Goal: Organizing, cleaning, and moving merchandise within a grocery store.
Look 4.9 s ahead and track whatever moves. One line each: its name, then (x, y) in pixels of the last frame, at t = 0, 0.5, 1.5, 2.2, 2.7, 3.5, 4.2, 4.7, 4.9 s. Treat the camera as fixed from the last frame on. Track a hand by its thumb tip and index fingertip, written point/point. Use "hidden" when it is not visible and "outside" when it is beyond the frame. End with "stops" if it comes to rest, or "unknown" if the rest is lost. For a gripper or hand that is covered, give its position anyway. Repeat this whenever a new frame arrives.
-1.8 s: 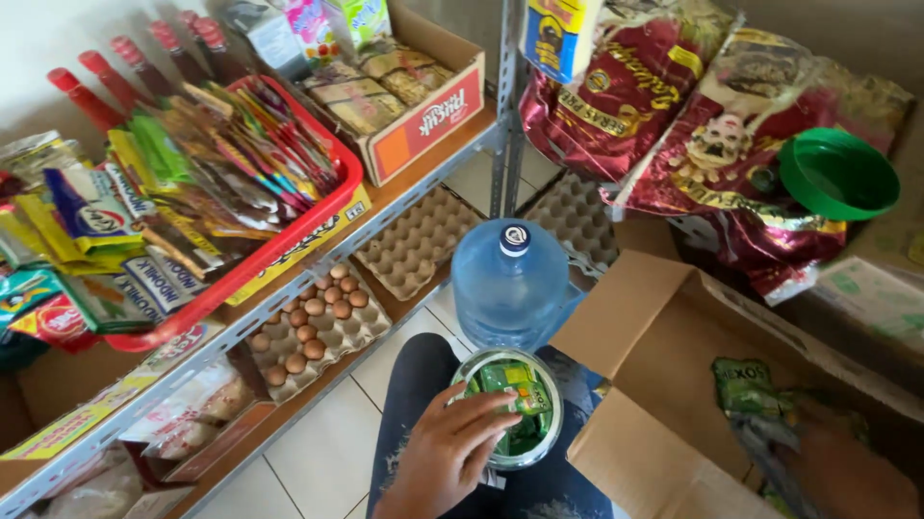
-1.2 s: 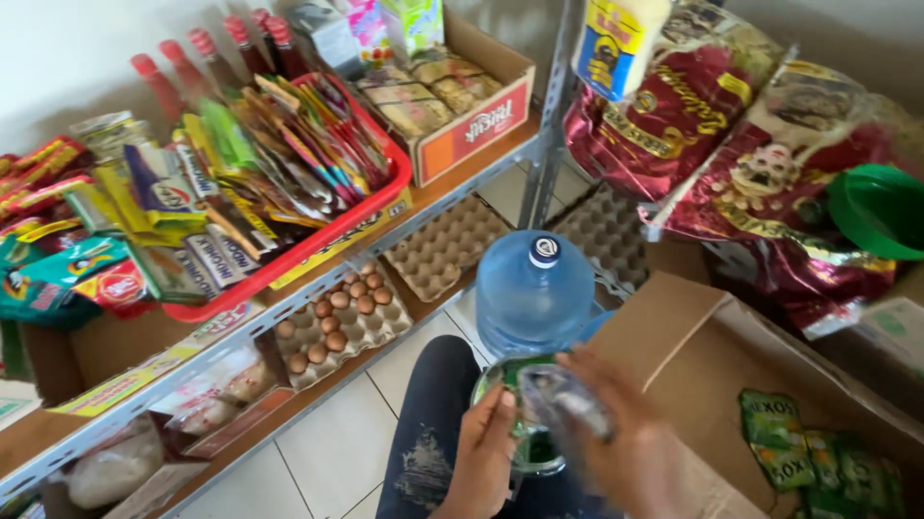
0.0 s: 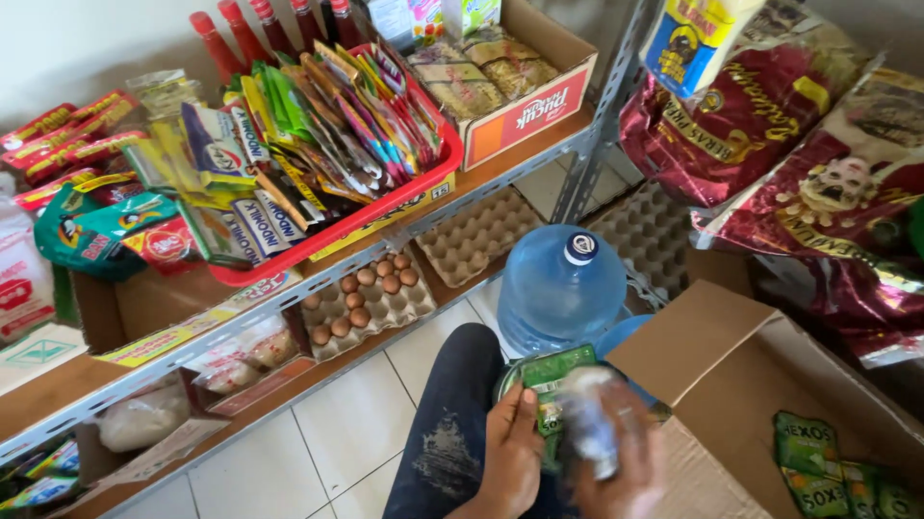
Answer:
blue and white checked cloth: (588, 421) (578, 440) (676, 437) (692, 472) (756, 475) (635, 434) (586, 427) (574, 427) (643, 423)
green Hexos candy packet: (554, 386) (549, 411) (576, 399) (543, 413) (549, 398) (549, 398) hidden hidden hidden
green Hexos candy packet: (806, 441) (806, 441) (806, 441) (806, 441) (765, 436) (629, 367) (597, 370) (579, 364) (572, 388)
left hand: (525, 397)/(538, 382) (530, 391)/(542, 363) (582, 417)/(589, 403) (548, 424)/(558, 396) (546, 413)/(559, 396) (574, 412)/(597, 397) (572, 409)/(590, 399) (545, 397)/(560, 390) (537, 393)/(563, 381)
right hand: (588, 442)/(596, 396) (563, 449)/(593, 406) (678, 433)/(698, 406) (702, 470)/(723, 431) (744, 454)/(755, 426) (649, 445)/(657, 400) (605, 440)/(630, 406) (576, 436)/(602, 409) (635, 427)/(661, 397)

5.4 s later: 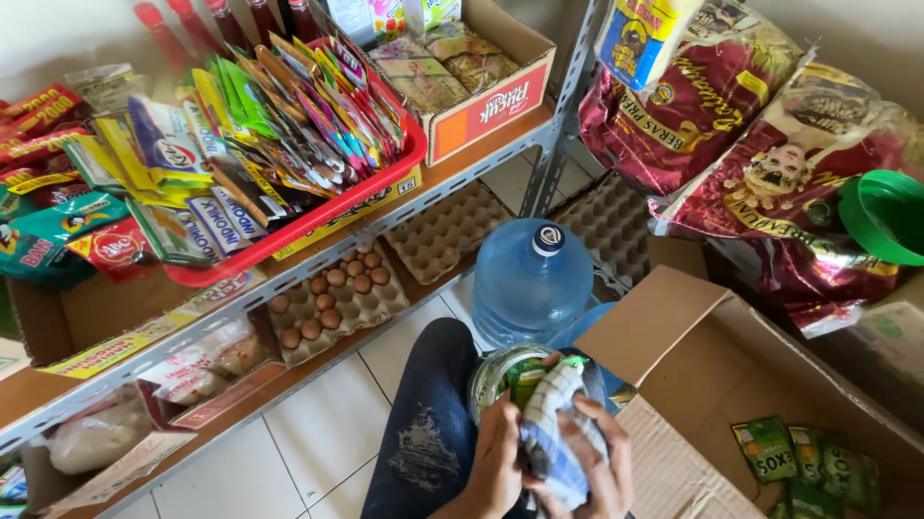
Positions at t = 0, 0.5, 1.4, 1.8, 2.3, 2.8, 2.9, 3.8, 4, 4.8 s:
blue and white checked cloth: (557, 435) (542, 442) (640, 451) (668, 470) (670, 479) (668, 483) (668, 484) (726, 483) (702, 501) (695, 480)
green Hexos candy packet: (537, 381) (530, 376) (554, 391) (548, 405) (540, 403) (558, 402) (564, 401) (593, 392) stops
green Hexos candy packet: (765, 448) (765, 448) (765, 448) (765, 448) (765, 448) (765, 448) (765, 448) (765, 448) (765, 448) (746, 421)
left hand: (512, 403)/(541, 384) (500, 401)/(532, 366) (526, 400)/(529, 376) (519, 411)/(531, 391) (490, 409)/(508, 390) (523, 449)/(526, 388) (523, 442)/(530, 387) (498, 446)/(530, 398) (502, 451)/(520, 400) (494, 430)/(507, 391)
right hand: (534, 460)/(580, 414) (535, 449)/(552, 414) (632, 453)/(648, 414) (672, 466)/(696, 434) (669, 471)/(697, 442) (669, 479)/(695, 450) (668, 477)/(694, 450) (729, 471)/(756, 437) (696, 483)/(720, 431) (705, 471)/(718, 419)

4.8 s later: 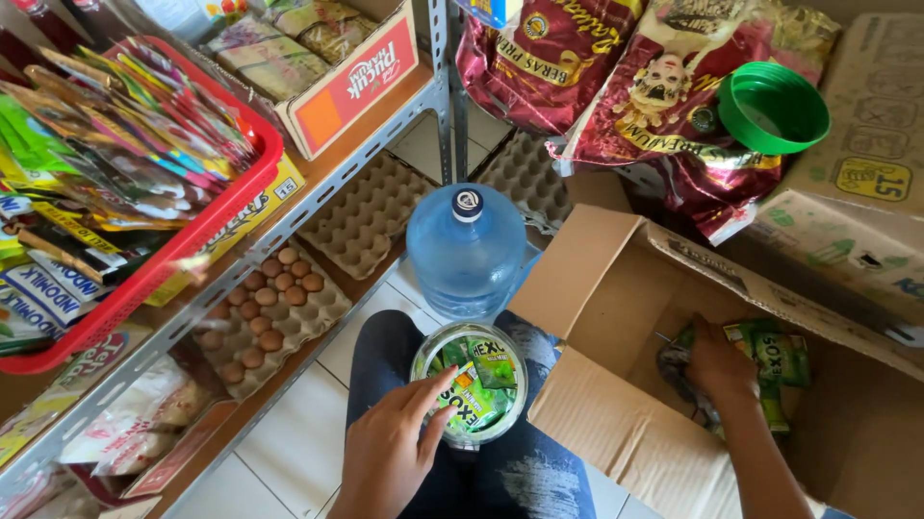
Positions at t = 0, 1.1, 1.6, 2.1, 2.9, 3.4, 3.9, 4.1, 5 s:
blue and white checked cloth: (684, 378) (660, 452) (502, 403) (518, 401) (552, 385) (637, 398) (626, 411) (623, 411) (725, 399)
green Hexos candy packet: (693, 339) (603, 408) (493, 361) (502, 350) (492, 401) (454, 387) (484, 386) (491, 354) (491, 354)
green Hexos candy packet: hidden hidden hidden hidden (763, 412) (763, 412) (763, 412) (763, 412) (732, 369)
left hand: (450, 408)/(454, 364) (531, 458)/(541, 358) (443, 405)/(484, 332) (465, 399)/(496, 360) (508, 401)/(509, 365) (467, 389)/(461, 373) (470, 389)/(471, 359) (493, 413)/(473, 378) (501, 422)/(494, 375)
right hand: (692, 367)/(697, 313) (665, 453)/(660, 392) (513, 410)/(521, 366) (526, 405)/(540, 367) (548, 386)/(564, 354) (638, 392)/(668, 365) (626, 402)/(654, 378) (621, 405)/(647, 377) (719, 388)/(732, 344)

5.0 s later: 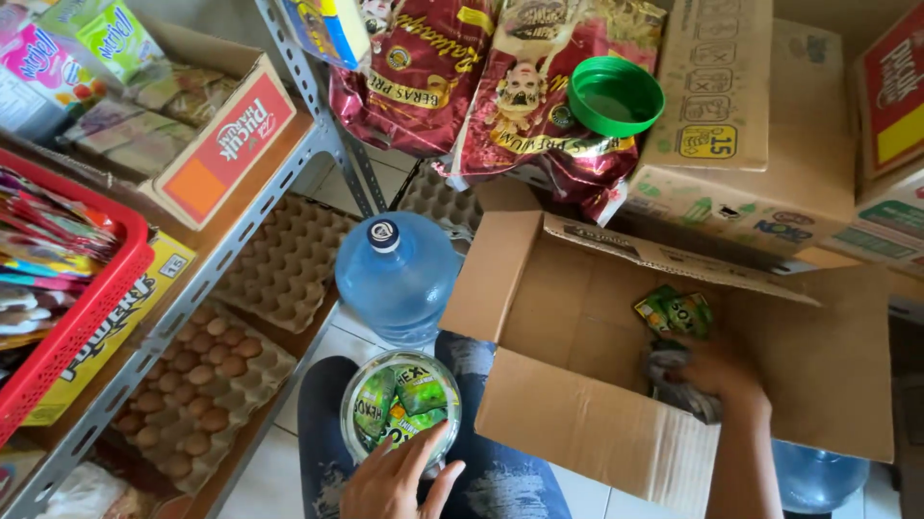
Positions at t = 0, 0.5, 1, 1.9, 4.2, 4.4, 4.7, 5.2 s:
blue and white checked cloth: (676, 381) (673, 382) (666, 388) (528, 437) hidden hidden (467, 371) (576, 398)
green Hexos candy packet: (670, 354) (667, 340) (669, 347) (383, 411) (403, 435) (329, 429) (414, 405) (390, 456)
left hand: (454, 466)/(440, 419) (462, 466)/(454, 421) (503, 464)/(498, 422) (362, 405)/(407, 342) (372, 410)/(370, 344) (370, 470)/(356, 360) (430, 492)/(440, 426) (401, 444)/(394, 431)
right hand: (668, 371)/(671, 326) (668, 373)/(683, 337) (674, 382)/(663, 332) (598, 434)/(587, 403) unknown

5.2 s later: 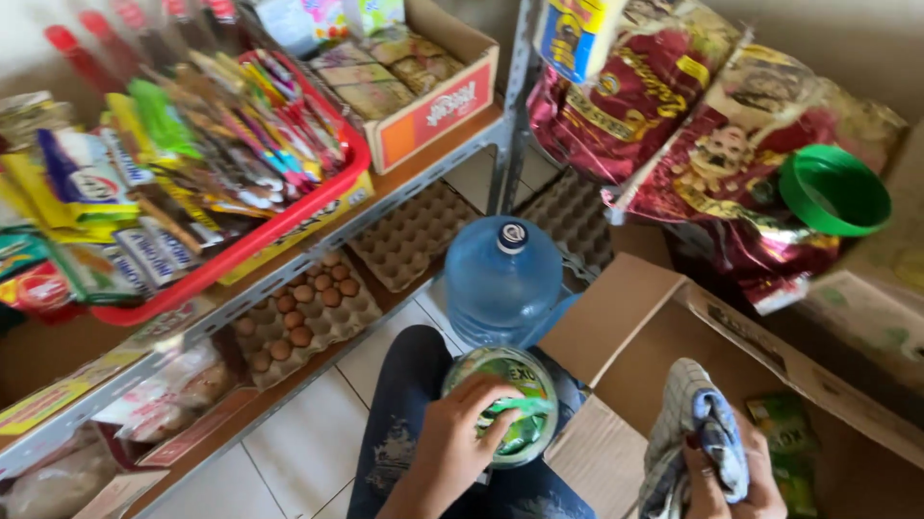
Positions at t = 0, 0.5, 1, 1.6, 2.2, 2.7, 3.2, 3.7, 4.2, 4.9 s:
blue and white checked cloth: (696, 435) (676, 449) (725, 441) (748, 442) (633, 476) (567, 422) (558, 414) (563, 451) (555, 422) (655, 449)
green Hexos candy packet: (517, 412) (519, 404) (520, 394) (528, 401) (523, 416) hidden hidden hidden hidden hidden
green Hexos candy packet: (780, 422) (780, 422) (731, 388) (735, 379) (622, 431) (583, 375) (545, 355) (539, 402) (563, 356) (536, 403)
left hand: (514, 409)/(511, 396) (497, 406)/(502, 388) (520, 414)/(513, 398) (534, 420)/(531, 402) (592, 434)/(617, 403) (541, 405)/(550, 371) (509, 395)/(521, 364) (520, 391)/(513, 351) (542, 398)/(556, 365) (518, 413)/(543, 395)
right hand: (660, 435)/(679, 403) (676, 442)/(703, 416) (712, 431)/(723, 392) (731, 428)/(735, 404) (628, 503)/(609, 463) (573, 518)/(572, 460) (548, 433)/(564, 398) (554, 463)/(575, 416) (551, 444)/(565, 407) (652, 446)/(673, 414)

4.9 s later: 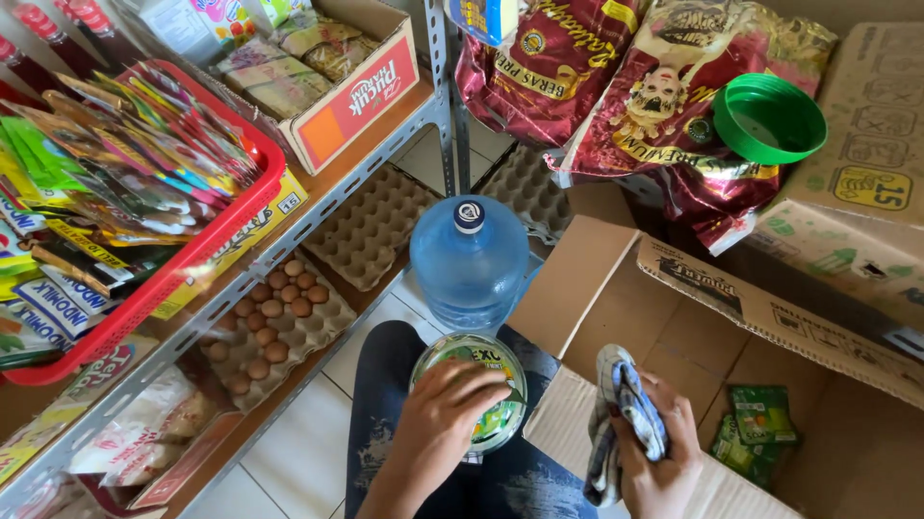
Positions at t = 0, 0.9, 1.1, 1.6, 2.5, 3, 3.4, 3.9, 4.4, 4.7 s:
blue and white checked cloth: (622, 418) (633, 424) (633, 420) (708, 396) (570, 358) (605, 361) (581, 409) (529, 434) (504, 444) (567, 433)
green Hexos candy packet: (488, 396) (480, 370) (482, 353) (464, 335) stops
green Hexos candy packet: (761, 414) (761, 414) (761, 414) (725, 357) (568, 306) (544, 377) (585, 352) (487, 381) (452, 388) (452, 425)
left hand: (477, 406)/(498, 385) (475, 402)/(476, 365) (505, 393)/(480, 345) (492, 390)/(479, 332) (510, 372)/(523, 330) (522, 400)/(544, 359) (539, 399)/(553, 364) (479, 382)/(484, 344) (442, 426)/(485, 340) (452, 438)/(465, 359)
right hand: (619, 415)/(636, 380) (623, 422)/(645, 384) (626, 423)/(644, 382) (698, 383)/(750, 345) (565, 390)/(581, 328) (598, 373)/(616, 337) (581, 410)/(606, 380) (542, 446)/(551, 411) (521, 458)/(517, 432) (570, 452)/(563, 400)

